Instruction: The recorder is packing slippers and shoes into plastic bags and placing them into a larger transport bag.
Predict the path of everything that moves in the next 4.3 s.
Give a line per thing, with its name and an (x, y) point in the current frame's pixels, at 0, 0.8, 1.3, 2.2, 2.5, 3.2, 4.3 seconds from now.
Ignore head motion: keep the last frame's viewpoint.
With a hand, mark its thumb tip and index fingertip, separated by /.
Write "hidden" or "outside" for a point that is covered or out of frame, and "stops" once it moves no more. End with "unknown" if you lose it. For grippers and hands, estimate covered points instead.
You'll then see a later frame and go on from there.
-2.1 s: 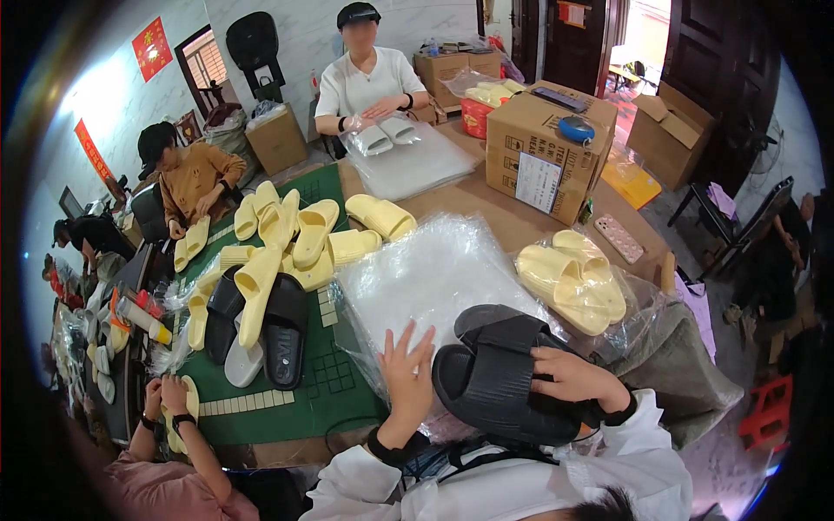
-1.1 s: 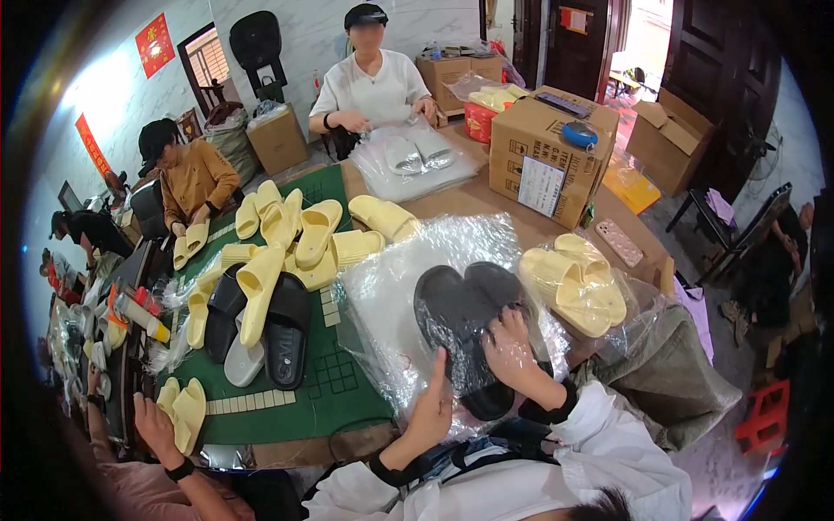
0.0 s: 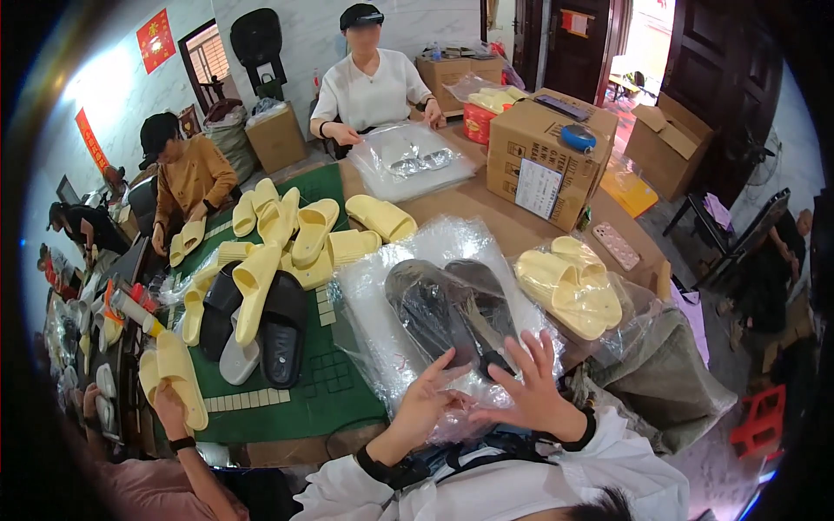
pair of black slippers: (450, 310) (549, 238) (559, 265) stops
clear bag for black slippers: (450, 326) (558, 246) (575, 280) stops
pair of yellow slippers: (257, 283) (257, 283) (257, 283) (246, 243) (259, 214) (500, 298) (489, 272)
left hand: (456, 394)/(449, 352) (411, 368)/(395, 328) (371, 332)/(352, 297) (257, 281)/(240, 273) (277, 332)/(256, 314) (464, 415)/(468, 401) (449, 413)/(463, 393)
right hand: (481, 403)/(488, 363) (604, 263)/(600, 236) (544, 322)/(550, 300) (457, 411)/(447, 386) (433, 416)/(420, 386) (478, 340)/(519, 308) (453, 333)/(462, 292)

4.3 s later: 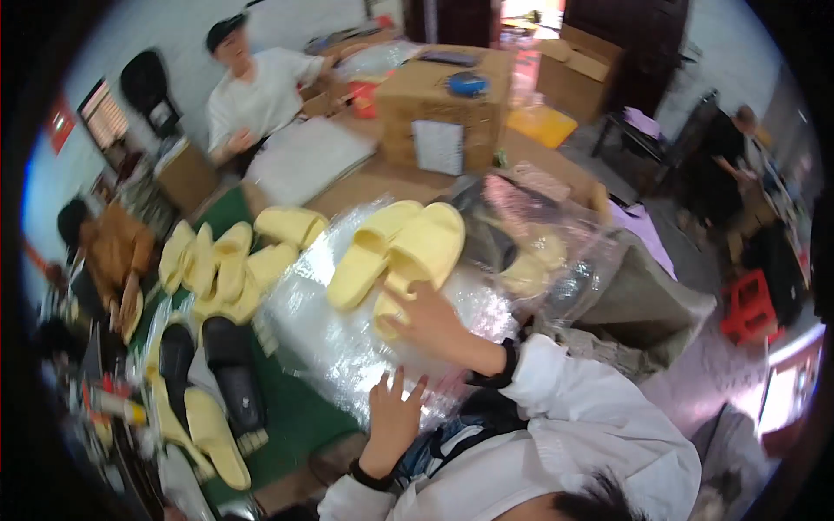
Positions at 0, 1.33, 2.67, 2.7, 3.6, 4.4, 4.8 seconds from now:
pair of yellow slippers: (397, 255) (374, 269) (401, 327) (401, 323) (447, 373) (366, 319) (431, 329)
clear bag for yellow slippers: (371, 319) (371, 319) (371, 319) (371, 319) (366, 320) (383, 327) (440, 332)
left hand: (418, 403)/(424, 379) (409, 406)/(399, 386) (411, 405)/(407, 385) (411, 404)/(407, 385) (368, 373)/(369, 360) (391, 398)/(396, 384) (452, 392)/(459, 384)
right hand: (389, 325)/(384, 280) (356, 296)/(358, 285) (384, 331)/(398, 299) (385, 332)/(398, 300) (474, 364)/(456, 359) (367, 347)/(350, 329) (439, 354)/(444, 309)

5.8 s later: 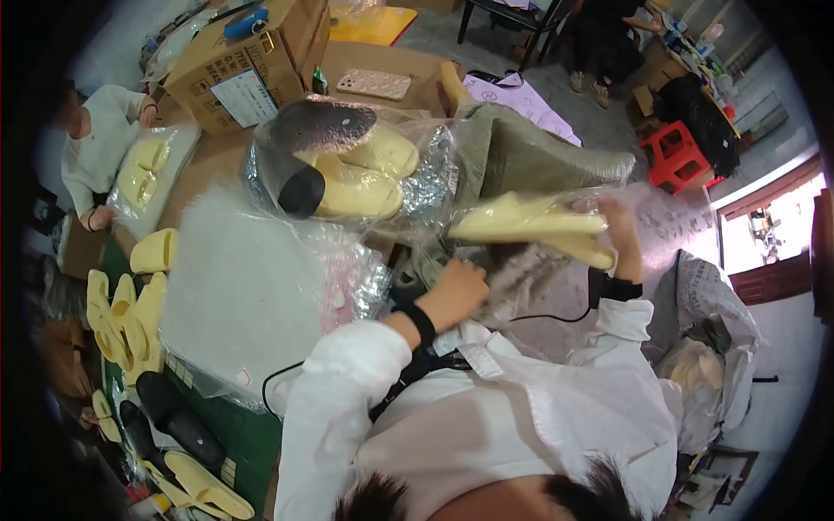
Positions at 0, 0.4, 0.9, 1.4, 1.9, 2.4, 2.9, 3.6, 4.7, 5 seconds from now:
pair of black slippers: (310, 150) (310, 150) (295, 146) (546, 252) hidden hidden hidden hidden hidden hidden
clear bag for black slippers: (345, 159) (345, 159) (320, 154) (554, 245) hidden hidden hidden hidden hidden hidden
bagged pair of yellow slippers: (362, 172) (362, 172) (362, 172) (362, 172) (362, 172) (362, 172) (360, 158) (528, 221) hidden hidden
pair of yellow slippers: (534, 225) (500, 264) hidden hidden hidden hidden hidden hidden hidden hidden
clear bag for yellow slippers: (541, 225) (495, 263) hidden hidden hidden hidden hidden hidden hidden hidden
large gray-green woven sack: (521, 202) (509, 219) (521, 197) (506, 221) (499, 213) (472, 232) (480, 243) (481, 224) (474, 209) (453, 211)
left hand: (472, 299)/(472, 294) (486, 327)/(493, 317) (477, 338)/(481, 323) (483, 342)/(501, 334) (474, 344)/(491, 329) (478, 331)/(486, 315) (468, 338)/(479, 308) (444, 329)/(470, 308) (204, 348)/(184, 333) (143, 448)/(130, 471)
right hand: (592, 201)/(587, 200) (474, 217)/(464, 175) (329, 174)/(304, 148) (615, 206)/(598, 186) (473, 133)/(455, 111) (437, 71)/(441, 49) (441, 99)/(426, 82) (560, 183)/(559, 177) (503, 220)/(499, 198) (353, 302)/(343, 291)

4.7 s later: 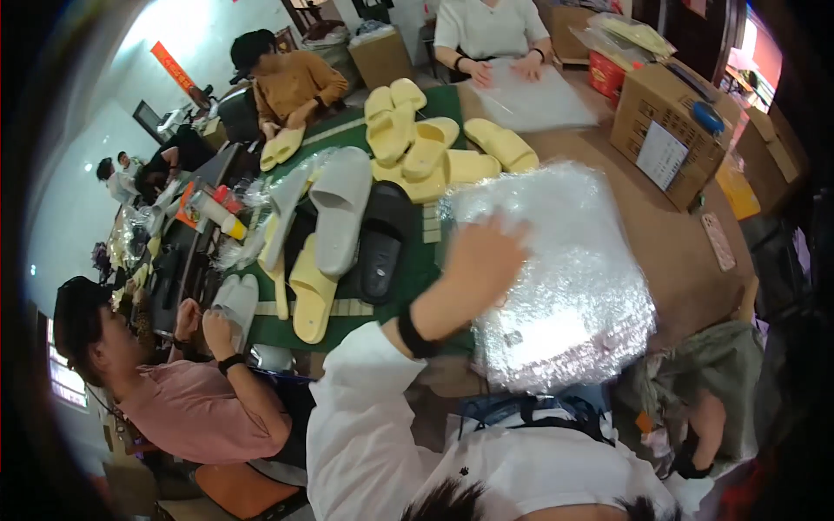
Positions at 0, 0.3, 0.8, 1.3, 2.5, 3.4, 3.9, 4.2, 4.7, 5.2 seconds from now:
pair of light gray slippers: (323, 206) (323, 206) (328, 195) (565, 239) (598, 304) (605, 341) (606, 301) (591, 317) (598, 312) (586, 290)
clear bag for gray slippers: (554, 274) (554, 274) (554, 274) (554, 274) (531, 267) (545, 258) (555, 263) (546, 268) (550, 263) (558, 271)
large gray-green woven sack: (691, 384) (726, 394) stops
left hand: (523, 257)/(523, 231) (314, 206)/(274, 195) (314, 193)/(309, 181) (547, 251)/(555, 204) (522, 344)/(526, 321) (541, 305)/(552, 281) (564, 333)/(603, 315) (537, 309)/(553, 277) (515, 303)/(518, 271) (543, 314)/(561, 286)
right hand: (689, 408)/(701, 394) (635, 360)/(635, 347) (593, 362)/(592, 352) (587, 295)/(623, 239) (626, 343)/(621, 312) (626, 373)/(627, 351) (606, 325)/(613, 317) (599, 328)/(605, 322) (601, 325)/(605, 319) (590, 307)/(592, 297)

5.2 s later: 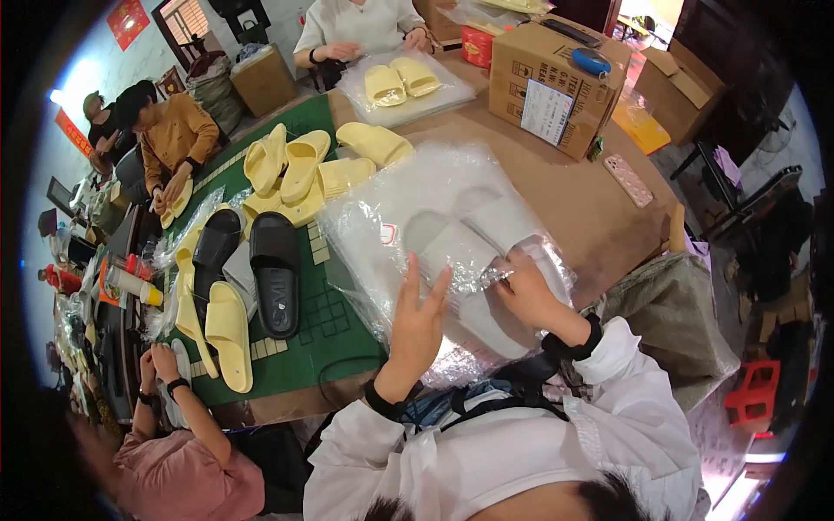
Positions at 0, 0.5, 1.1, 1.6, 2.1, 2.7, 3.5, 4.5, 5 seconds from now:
pair of light gray slippers: (482, 267) (468, 199) (456, 236) (565, 221) (590, 228) (594, 237) stops
clear bag for gray slippers: (450, 254) (473, 234) (471, 253) (574, 234) (595, 233) (601, 246) stops
pair of black slippers: (249, 268) (249, 268) (249, 268) (249, 268) (249, 268) (249, 268) (232, 241) (469, 256) (447, 246)
left hand: (442, 303)/(451, 271) (472, 352)/(500, 330) (485, 345)/(502, 326) (464, 351)/(464, 337) (466, 358)/(463, 343) (331, 289)/(302, 262) (229, 246)/(222, 233) (457, 308)/(454, 274) (444, 360)/(458, 335)
right hand: (492, 282)/(492, 271) (472, 224)/(470, 201) (503, 315)/(490, 267) (644, 256)/(648, 238) (623, 291)/(621, 269) (475, 336)/(459, 324) (461, 343)/(458, 334) (525, 322)/(512, 317) (453, 273)/(447, 246)

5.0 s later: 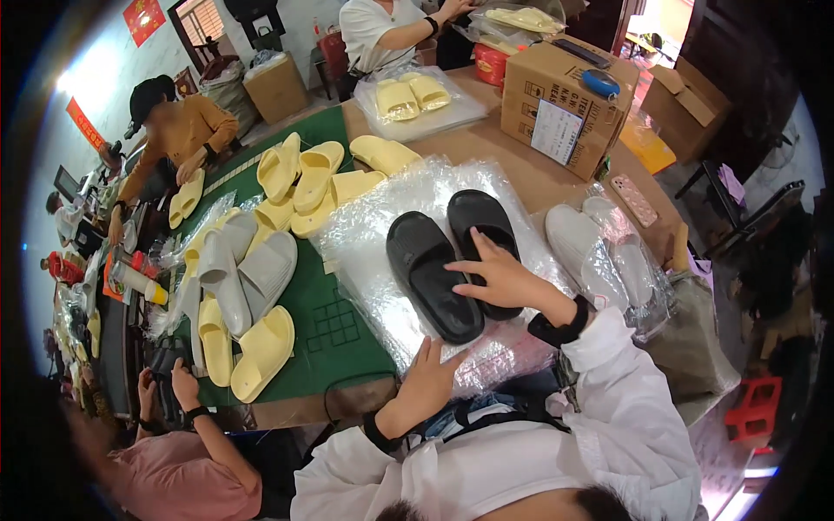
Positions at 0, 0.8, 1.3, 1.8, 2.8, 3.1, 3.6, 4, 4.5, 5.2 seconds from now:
pair of black slippers: (456, 264) (502, 305) (526, 351) (520, 362) (513, 318) (513, 309) (496, 311) (510, 322) (486, 286) (470, 261)
clear bag for black slippers: (437, 274) (431, 278) (439, 281) (440, 279) (431, 283) (432, 279) (432, 276) (441, 263) (485, 277) (463, 249)
left hand: (449, 375)/(463, 352) (455, 351)/(454, 340) (435, 322)/(435, 311) (452, 315)/(447, 316) (460, 317)/(458, 303) (467, 319)/(468, 307) (471, 319)/(472, 313) (469, 325)/(470, 320) (459, 319)/(428, 298) (443, 338)/(456, 308)
right hand: (461, 291)/(455, 264) (546, 321)/(519, 298) (608, 361)/(577, 356) (603, 367)/(569, 364) (545, 339)/(546, 327) (539, 328)/(541, 314) (525, 327)/(524, 317) (522, 339)/(524, 326) (468, 318)/(471, 298) (458, 298)/(469, 278)

